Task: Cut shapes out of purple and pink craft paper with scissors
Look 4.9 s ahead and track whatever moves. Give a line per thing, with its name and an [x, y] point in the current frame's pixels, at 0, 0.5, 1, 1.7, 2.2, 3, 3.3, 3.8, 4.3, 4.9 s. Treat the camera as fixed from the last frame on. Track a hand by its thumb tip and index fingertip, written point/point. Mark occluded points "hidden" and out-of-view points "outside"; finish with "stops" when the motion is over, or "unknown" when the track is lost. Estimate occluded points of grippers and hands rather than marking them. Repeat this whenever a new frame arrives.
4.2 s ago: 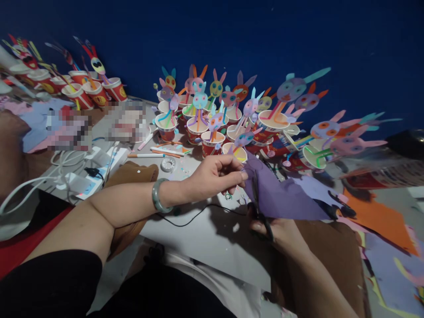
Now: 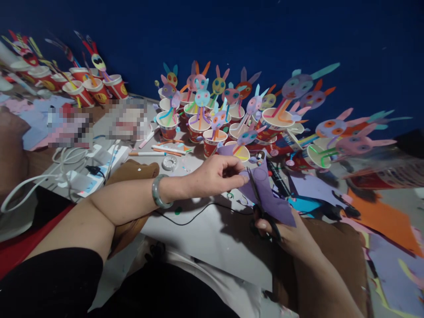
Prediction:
black-handled scissors: [260, 208] [261, 207] [260, 207] [255, 207] [258, 228] [261, 209] stops
purple paper sheet: [266, 192] [268, 192] [266, 192] [255, 180] [248, 181] [249, 188] stops
left hand: [252, 180]/[238, 181] [254, 178]/[238, 179] [251, 176]/[237, 181] [249, 168]/[240, 175] [244, 167]/[236, 172] [245, 167]/[242, 168] [245, 168]/[242, 169] [245, 168]/[242, 170] [245, 172]/[242, 172] [246, 172]/[240, 174]
right hand: [250, 220]/[261, 222] [251, 217]/[263, 224] [249, 218]/[259, 223] [251, 224]/[253, 222] [260, 247]/[261, 239] [258, 226]/[263, 229] [256, 225]/[263, 228] [261, 227]/[263, 228] [260, 224]/[262, 226] [257, 221]/[263, 228]

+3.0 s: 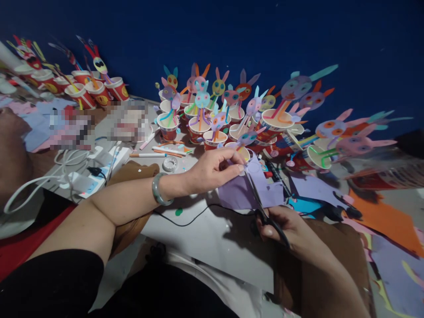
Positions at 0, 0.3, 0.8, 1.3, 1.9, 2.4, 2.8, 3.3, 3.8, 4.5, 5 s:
black-handled scissors: [261, 209] [261, 210] [262, 209] [261, 207] [261, 207] [263, 208] [264, 209] [322, 203] [319, 198] [290, 206] [294, 203]
purple paper sheet: [248, 188] [248, 188] [247, 190] [249, 188] [249, 189] [249, 191] [249, 194] [257, 210] [231, 210] stops
small purple paper cutout: hidden hidden hidden hidden hidden hidden hidden [244, 198] [235, 195] [250, 200] [252, 195]
left hand: [244, 168]/[242, 169] [245, 169]/[242, 170] [245, 169]/[242, 170] [245, 173]/[242, 172] [246, 173]/[240, 175] [246, 174]/[240, 176] [249, 175]/[240, 177] [244, 200]/[237, 200] [231, 199]/[229, 203] [246, 208]/[243, 208] [258, 197]/[247, 193]
right hand: [258, 227]/[263, 229] [256, 226]/[263, 229] [261, 228]/[263, 229] [260, 225]/[262, 227] [257, 222]/[263, 229] [261, 223]/[268, 231] [263, 224]/[269, 232] [307, 217]/[291, 216] [290, 201]/[288, 204] [250, 209]/[263, 205] [257, 205]/[266, 203]

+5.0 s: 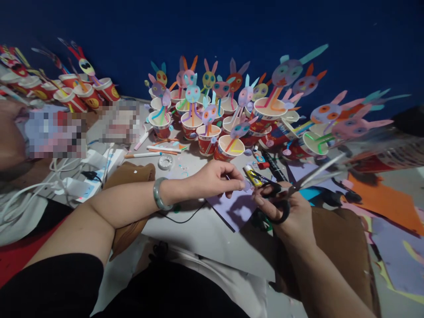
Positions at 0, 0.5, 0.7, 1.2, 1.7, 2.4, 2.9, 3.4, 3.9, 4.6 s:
black-handled scissors: [289, 192] [252, 193] stops
small purple paper cutout: [247, 186] [245, 173] [246, 173] [246, 175] [247, 174] [247, 175] [247, 175] [245, 175] stops
left hand: [252, 188]/[242, 186] [253, 171]/[243, 174] [254, 173]/[242, 175] [250, 174]/[241, 175] [249, 174]/[241, 176] [253, 175]/[241, 177] [254, 175]/[240, 176] [254, 176]/[239, 175] stops
right hand: [253, 196]/[263, 193] [247, 215]/[243, 206] [247, 215]/[246, 207] [247, 214]/[247, 209] [246, 214]/[246, 210] [246, 213]/[247, 210] [247, 214]/[248, 210] [247, 213]/[249, 210] [248, 214]/[251, 212] [246, 213]/[252, 212]

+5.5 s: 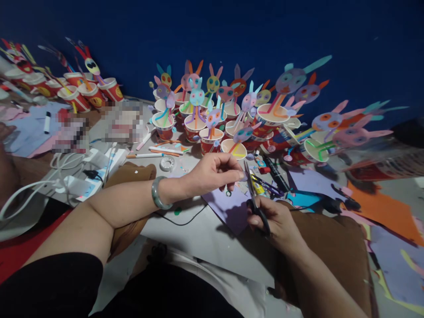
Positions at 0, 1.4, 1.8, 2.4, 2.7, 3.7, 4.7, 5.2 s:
black-handled scissors: [252, 197] [256, 193] [268, 195] [277, 199] [287, 197] [334, 204] stops
purple paper sheet: [229, 208] [229, 208] [229, 208] [229, 208] [229, 208] [263, 193] [260, 196] [262, 190]
left hand: [249, 176]/[240, 175] [165, 201]/[171, 202] [190, 190]/[193, 192] [218, 200]/[219, 193] [222, 197]/[221, 193] [250, 194]/[240, 189] [250, 197]/[235, 200] [242, 192]/[237, 187]
right hand: [248, 218]/[255, 219] [245, 202]/[257, 204] [251, 198]/[262, 198] [255, 197]/[267, 203] [263, 193]/[272, 194] [284, 195]/[301, 196] [285, 190]/[302, 196] [285, 188]/[304, 186]

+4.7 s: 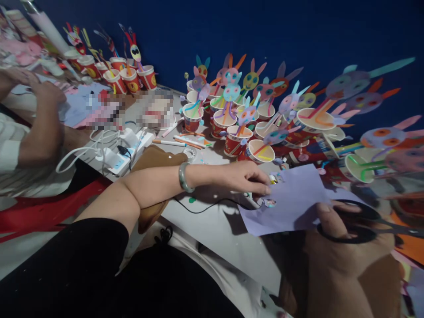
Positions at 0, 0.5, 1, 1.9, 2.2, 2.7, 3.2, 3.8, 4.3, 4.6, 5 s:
black-handled scissors: [378, 226] [377, 224] [353, 245] [278, 203] stops
purple paper sheet: [288, 200] [289, 195] [287, 157] [291, 166] [291, 166] [290, 166] [286, 163] [284, 163] [286, 164] [288, 163] [292, 163]
left hand: [276, 200]/[258, 200] [265, 194]/[260, 188] [286, 167]/[268, 161] [293, 183]/[277, 175] [289, 182]/[276, 179] [288, 183]/[278, 178] [292, 187]/[276, 174] [291, 185]/[275, 172] [289, 183]/[278, 165] [287, 184]/[274, 163] [284, 183]/[270, 164]
right hand: [316, 201]/[335, 212] [316, 200]/[340, 202] [310, 241]/[313, 222] [258, 210]/[262, 211] [261, 211]/[264, 213] [262, 211]/[265, 214] [262, 210]/[269, 218] [259, 210]/[265, 218] [258, 210]/[264, 219] [259, 210]/[265, 223] [258, 208]/[266, 224]

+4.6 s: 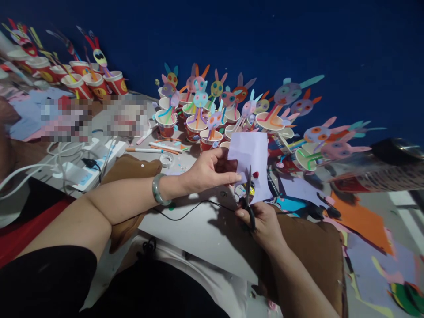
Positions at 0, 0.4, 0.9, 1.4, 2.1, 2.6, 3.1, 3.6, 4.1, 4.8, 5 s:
black-handled scissors: [247, 198] [247, 198] [246, 201] [261, 217] [248, 202] stops
purple paper sheet: [250, 162] [253, 161] [255, 162] [243, 159] [245, 155] [245, 159] stops
left hand: [249, 181]/[239, 163] [246, 180]/[235, 164] [245, 175]/[236, 167] [238, 165]/[231, 163] [238, 164]/[229, 161] [240, 175]/[233, 169] [242, 178]/[233, 171] [244, 179]/[233, 172] [248, 189]/[231, 179] [247, 186]/[232, 181] [247, 185]/[232, 181]
right hand: [232, 207]/[239, 219] [231, 206]/[239, 219] [230, 211]/[236, 213] [260, 236]/[257, 234] [243, 220]/[252, 222] [241, 217]/[247, 219] stops

